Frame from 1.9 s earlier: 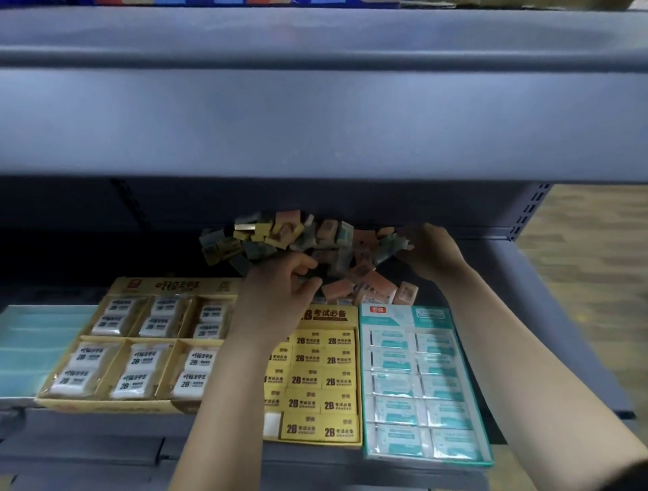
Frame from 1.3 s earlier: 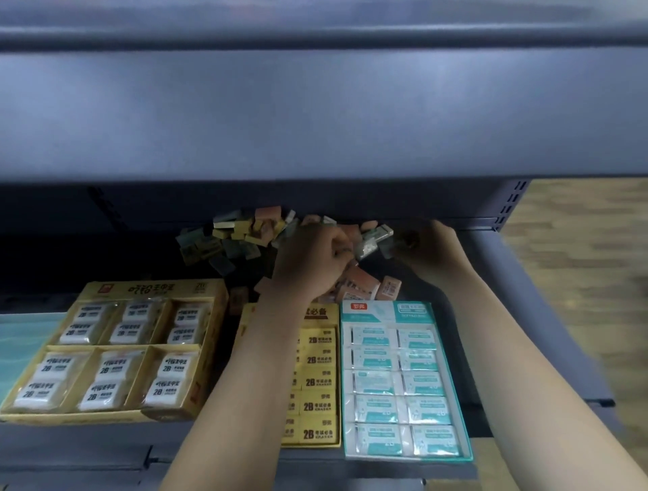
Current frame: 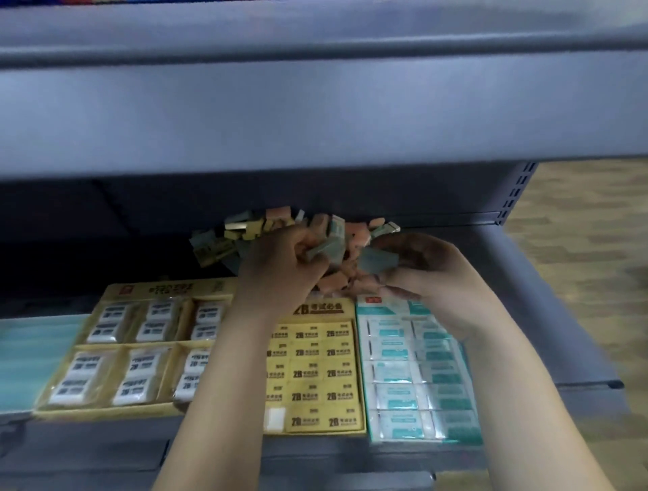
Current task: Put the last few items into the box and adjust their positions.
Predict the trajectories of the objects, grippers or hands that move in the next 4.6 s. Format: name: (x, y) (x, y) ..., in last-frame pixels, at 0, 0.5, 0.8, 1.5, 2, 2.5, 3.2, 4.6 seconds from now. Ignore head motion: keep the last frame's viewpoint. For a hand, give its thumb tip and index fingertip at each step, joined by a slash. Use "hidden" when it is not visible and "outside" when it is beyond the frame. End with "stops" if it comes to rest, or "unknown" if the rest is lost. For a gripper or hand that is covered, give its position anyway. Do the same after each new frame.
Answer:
light blue eraser: (378, 260) (177, 296) (49, 322) outside (13, 394) (29, 399) stops
light blue eraser: (326, 250) (124, 291) outside outside outside outside outside outside
left hand: (328, 252)/(323, 250) (124, 293)/(128, 285) outside outside outside outside outside outside
right hand: (377, 281)/(370, 251) (186, 298)/(186, 283) (64, 328)/(64, 316) (7, 373)/(1, 365) (31, 383)/(24, 382) (35, 391)/(30, 389) (38, 360)/(6, 374) (64, 321)/(42, 322)

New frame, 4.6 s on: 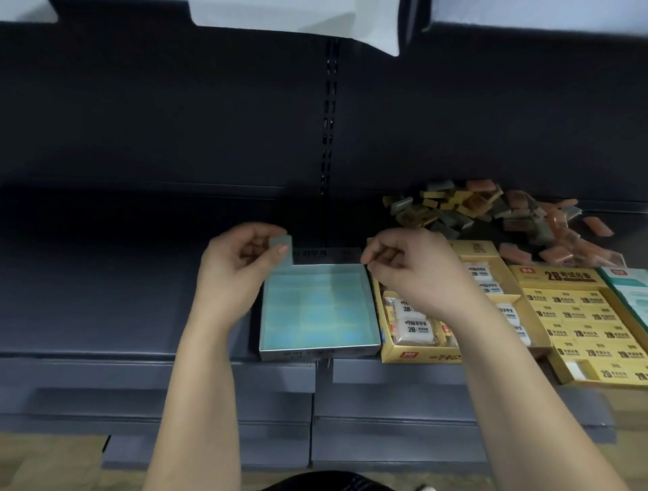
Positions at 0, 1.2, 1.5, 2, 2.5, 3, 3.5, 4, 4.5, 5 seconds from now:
light blue eraser: (280, 250) (283, 275) (288, 274) hidden hidden hidden hidden hidden hidden hidden
light blue eraser: (401, 205) (401, 205) (401, 205) (401, 205) (401, 205) (402, 205) (401, 193) (325, 238) (275, 259) (270, 260)
light blue eraser: (443, 230) (443, 230) (443, 230) (443, 230) (453, 223) (464, 215) (464, 222) (392, 247) (344, 273) (318, 277)
left hand: (283, 247)/(285, 232) (306, 282)/(289, 274) (310, 278)/(298, 272) (382, 208)/(387, 207) (410, 201)/(411, 199) (407, 206)/(401, 200) (401, 187)/(406, 186) (314, 240)/(328, 225) (272, 259)/(281, 246) (262, 265)/(270, 245)
right hand: (377, 267)/(361, 265) (390, 271)/(377, 270) (409, 262)/(394, 261) (481, 214)/(473, 219) (447, 224)/(449, 223) (469, 223)/(463, 196) (474, 242)/(462, 201) (399, 272)/(381, 224) (352, 276)/(336, 261) (334, 270)/(325, 268)

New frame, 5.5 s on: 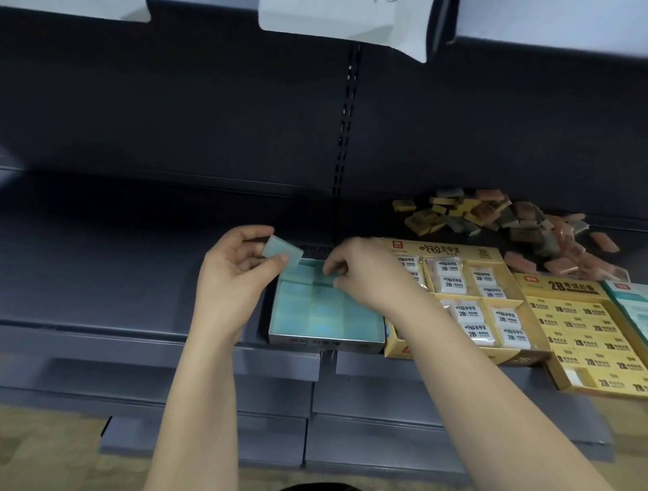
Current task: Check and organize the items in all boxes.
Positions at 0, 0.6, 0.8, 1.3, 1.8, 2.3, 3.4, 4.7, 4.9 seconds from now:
light blue eraser: (282, 251) (360, 269) (366, 274) (358, 274) (360, 275) stops
left hand: (285, 257)/(276, 232) (353, 272)/(366, 251) (360, 273)/(370, 264) (365, 271)/(364, 269) (361, 268)/(358, 271) (352, 280)/(350, 272) (360, 280)/(372, 269) (367, 286)/(349, 252) (364, 286)/(349, 249)
right hand: (338, 276)/(322, 269) (403, 251)/(387, 245) (410, 254)/(396, 249) (413, 256)/(399, 249) (417, 261)/(403, 253) (417, 262)/(404, 256) (413, 269)/(399, 263) (411, 265)/(398, 261) (414, 260)/(402, 258)

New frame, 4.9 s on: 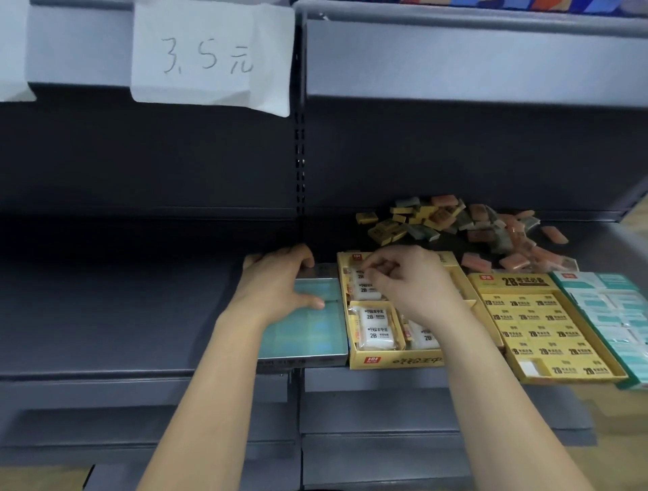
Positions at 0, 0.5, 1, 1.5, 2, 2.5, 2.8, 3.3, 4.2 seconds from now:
light blue eraser: hidden hidden hidden hidden hidden (569, 222) (579, 227) (579, 238) (453, 260)
white eraser in teal sleeve: hidden hidden hidden hidden hidden hidden (507, 233) (518, 231) (380, 235)
left hand: (328, 301)/(312, 266) (369, 231)/(371, 227) (397, 219)/(399, 215) (423, 214)/(422, 209) (472, 224)/(468, 220) (516, 238)/(498, 231) (517, 244)/(495, 229) (514, 238)/(517, 229) (373, 244)/(373, 230)
right hand: (370, 270)/(359, 270) (432, 221)/(428, 222) (415, 226)/(421, 222) (451, 220)/(455, 219) (526, 217)/(528, 221) (560, 223)/(571, 235) (574, 227)/(583, 239) (586, 240)/(580, 238) (463, 280)/(454, 259)

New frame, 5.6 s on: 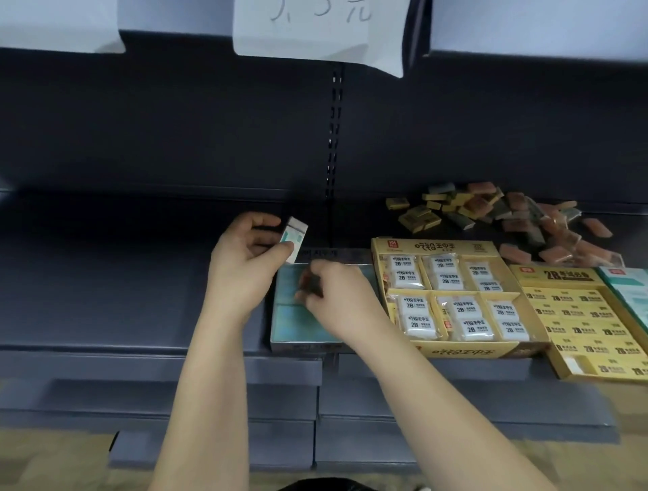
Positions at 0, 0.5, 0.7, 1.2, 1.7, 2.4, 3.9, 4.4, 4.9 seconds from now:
light blue eraser: (301, 295) (343, 278) hidden hidden hidden hidden hidden hidden hidden
white eraser in teal sleeve: (293, 239) (364, 218) (435, 217) (625, 259) outside outside hidden (637, 297) (637, 297)
left hand: (290, 243)/(282, 219) (362, 218)/(361, 210) (436, 217)/(433, 211) outside/(634, 248) outside outside outside outside (588, 244)/(584, 237)
right hand: (301, 290)/(303, 286) (400, 255)/(392, 255) (471, 252)/(463, 254) (640, 277)/(634, 279) outside outside outside outside (620, 223)/(604, 224)

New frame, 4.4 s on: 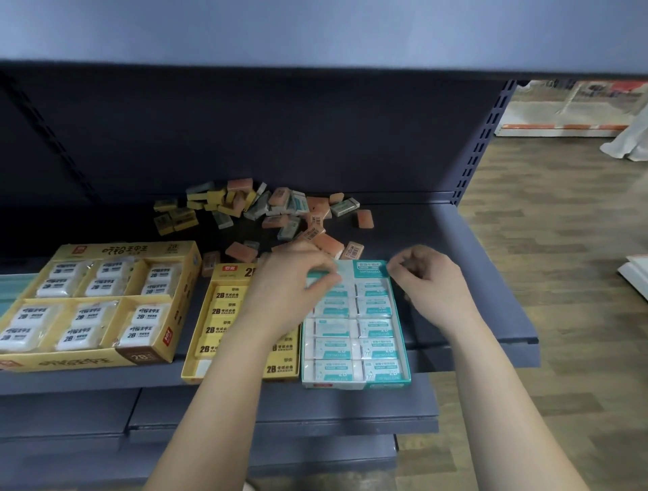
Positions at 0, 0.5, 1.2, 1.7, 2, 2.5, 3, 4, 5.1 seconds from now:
white eraser in teal sleeve: (345, 207) (345, 207) (345, 209) (358, 210) (361, 220) (370, 239) (366, 256) (331, 324) (332, 330)
white eraser in teal sleeve: (289, 229) (289, 229) (287, 226) (287, 223) (291, 222) (288, 214) (293, 241) (285, 270) (299, 264)
left hand: (339, 274)/(339, 269) (288, 236)/(290, 230) (281, 220)/(275, 227) (300, 229)/(282, 223) (297, 232)/(278, 218) (284, 218)/(277, 205) (282, 239)/(299, 233) (306, 274)/(298, 263) (315, 267)/(323, 265)
right hand: (390, 262)/(391, 268) (356, 212)/(350, 214) (345, 211)/(350, 211) (362, 215)/(366, 207) (363, 228)/(365, 220) (364, 253)/(375, 236) (357, 271)/(350, 262) (333, 336)/(325, 312) (390, 281)/(387, 279)

